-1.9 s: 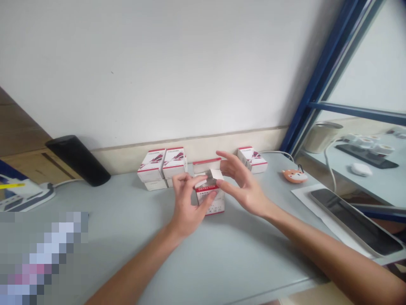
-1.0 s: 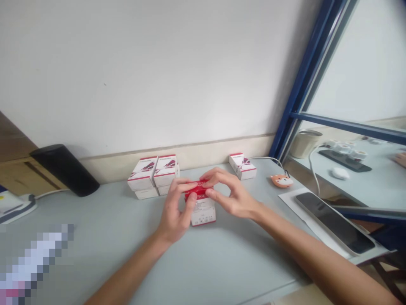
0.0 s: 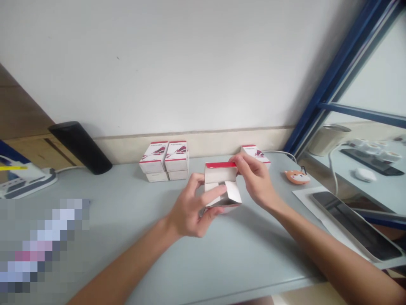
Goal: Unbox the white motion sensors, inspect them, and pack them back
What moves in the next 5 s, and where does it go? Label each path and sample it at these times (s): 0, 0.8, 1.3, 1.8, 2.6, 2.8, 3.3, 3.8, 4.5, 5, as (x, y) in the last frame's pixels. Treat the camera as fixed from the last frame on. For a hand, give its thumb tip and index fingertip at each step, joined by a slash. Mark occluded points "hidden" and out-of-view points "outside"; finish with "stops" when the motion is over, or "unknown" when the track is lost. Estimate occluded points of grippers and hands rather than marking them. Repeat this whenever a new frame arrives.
white and red cardboard box: (222, 191) (219, 192) (218, 193) (218, 193) (195, 174) (196, 156) (157, 151) (148, 145) (154, 146) (154, 146)
white and red cardboard box: (256, 155) (256, 155) (256, 155) (256, 155) (256, 155) (256, 155) (256, 155) (256, 155) (253, 155) (212, 174)
left hand: (219, 208)/(229, 194) (214, 195)/(208, 188) (212, 193)/(213, 167) (208, 183)/(216, 177) (170, 159)/(174, 167) (164, 156)/(166, 155) (141, 161)/(148, 155) (145, 158)/(149, 154) (148, 159)/(135, 152) (199, 169)/(190, 159)
right hand: (235, 158)/(233, 173) (235, 177)/(223, 163) (236, 166)/(224, 163) (223, 174)/(214, 173) (205, 201)/(209, 163) (214, 180)/(221, 154) (168, 168)/(155, 163) (152, 158)/(145, 158) (248, 158)/(253, 152) (223, 166)/(211, 169)

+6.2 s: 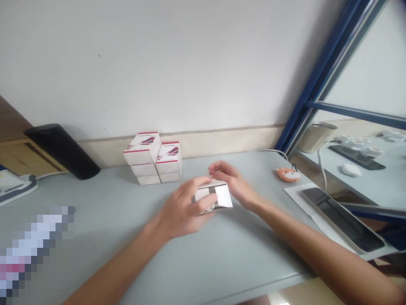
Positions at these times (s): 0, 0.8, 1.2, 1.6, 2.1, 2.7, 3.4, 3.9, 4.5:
white and red cardboard box: (213, 196) (202, 182) (201, 179) (201, 177) (193, 178) (191, 177) (198, 179) (202, 182) (193, 174)
white motion sensor: hidden hidden (202, 178) (201, 177) hidden hidden hidden hidden (223, 163)
small white mounting plate: hidden (209, 182) (218, 161) (218, 167) (218, 173) (217, 179) stops
left hand: (214, 205)/(216, 199) (202, 191)/(195, 195) (200, 189)/(196, 188) (198, 188)/(198, 185) (197, 186)/(197, 176) (192, 183)/(190, 170) (199, 189)/(205, 185) (199, 189)/(209, 186) (193, 183)/(198, 171)
right hand: (213, 173)/(212, 171) (226, 172)/(211, 171) (220, 165)/(222, 164) (220, 175)/(218, 174) (216, 178)/(205, 178) (226, 171)/(225, 174) (214, 173)/(209, 174) (214, 173)/(212, 176) (240, 147)/(241, 149)

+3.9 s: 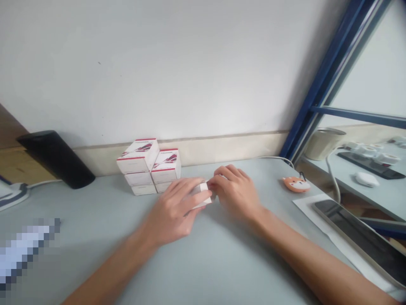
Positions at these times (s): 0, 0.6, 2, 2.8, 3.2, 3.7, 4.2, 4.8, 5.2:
white and red cardboard box: (200, 194) (190, 184) (207, 165) (210, 166) (207, 167) (203, 169) stops
white motion sensor: hidden (224, 171) (254, 146) (250, 146) (247, 148) (203, 207) (208, 198) (197, 201) (197, 200)
clear plastic bag: hidden (225, 170) (251, 147) (248, 147) (245, 149) (207, 196) (223, 171) (242, 164) (244, 166)
left hand: (197, 200)/(209, 198) (191, 194)/(197, 180) (225, 173)/(228, 164) (206, 179)/(213, 172) (185, 183)/(203, 177) (193, 195)/(208, 197) (199, 200)/(208, 194) (195, 205)/(196, 192) (191, 195)/(200, 188)
right hand: (215, 182)/(212, 186) (243, 154)/(243, 156) (266, 157)/(268, 153) (265, 153)/(269, 151) (265, 151)/(269, 149) (220, 174)/(221, 176) (240, 154)/(242, 160) (255, 159)/(255, 160) (254, 159)/(250, 151)

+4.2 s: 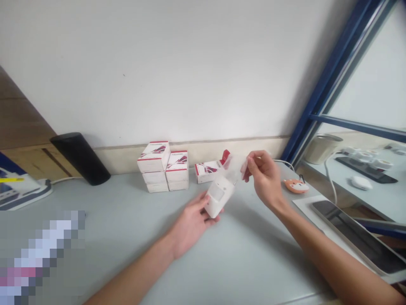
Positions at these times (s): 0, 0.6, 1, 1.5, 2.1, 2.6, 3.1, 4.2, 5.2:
white motion sensor: (218, 196) (208, 198) (208, 197) (208, 200) (215, 208) (212, 208) (206, 203) (204, 203) (196, 199)
clear plastic bag: (232, 172) (247, 166) stops
left hand: (211, 196)/(217, 192) (206, 201)/(206, 190) (203, 192)/(210, 187) (201, 197)/(204, 185) (209, 198)/(221, 196) (208, 198)/(218, 197) (199, 192)/(213, 197) (198, 197)/(208, 193) (189, 193)/(201, 188)
right hand: (248, 158)/(249, 163) (259, 162)/(259, 163) (258, 161)/(254, 155) (222, 179)/(223, 190) (261, 152)/(257, 154) (275, 146)/(272, 148) (272, 144)/(272, 151) (276, 149)/(270, 145) (235, 186)/(221, 174)

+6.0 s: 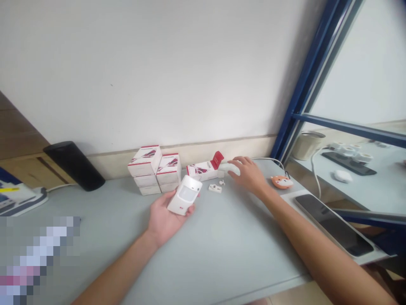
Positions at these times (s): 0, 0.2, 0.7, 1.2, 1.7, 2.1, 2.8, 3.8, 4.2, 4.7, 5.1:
white motion sensor: (185, 196) (184, 196) (185, 196) (184, 196) (182, 193) (185, 196) (187, 195) (185, 193) (195, 191) stops
clear plastic bag: (232, 168) (236, 166) (235, 163) (209, 166) (204, 165) (205, 168) (200, 168) (194, 169) (198, 169) (195, 174) (198, 183)
left hand: (178, 193)/(188, 186) (178, 193)/(186, 186) (179, 193)/(187, 186) (176, 192)/(190, 187) (174, 191)/(180, 188) (178, 193)/(189, 187) (181, 193)/(189, 182) (178, 187)/(188, 188) (185, 190)/(191, 188) (188, 197)/(189, 183) (193, 199)/(194, 188)
right hand: (232, 170)/(228, 165) (235, 167)/(234, 167) (238, 159)/(237, 159) (220, 174)/(213, 175) (208, 188)/(204, 183) (206, 188)/(206, 188) (208, 183)/(208, 185) (202, 191)/(202, 194) (200, 188)/(198, 185) (201, 194)/(198, 188) (201, 200)/(198, 188)

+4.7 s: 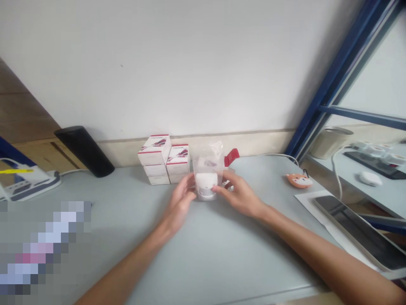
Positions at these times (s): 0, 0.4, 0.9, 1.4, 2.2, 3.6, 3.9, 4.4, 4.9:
white motion sensor: (206, 184) (208, 184) (208, 184) (209, 188) (195, 180) (204, 192) (207, 178) (202, 180) (197, 191)
clear plastic bag: (209, 165) (211, 175) (209, 183) (209, 187) (198, 180) (202, 197) (205, 179) (201, 180) (199, 191)
left hand: (200, 189)/(201, 174) (204, 191)/(205, 180) (208, 197)/(204, 175) (213, 202)/(210, 188) (199, 182)/(204, 176) (193, 179)/(205, 175) (197, 190)/(196, 170) (185, 172)/(188, 180) (187, 177)/(186, 198)
right hand: (214, 187)/(210, 180) (213, 193)/(210, 180) (214, 202)/(208, 193) (212, 205)/(209, 194) (212, 185)/(217, 177) (221, 177)/(227, 184) (222, 172)/(227, 179) (214, 182)/(220, 190) (217, 190)/(221, 186)

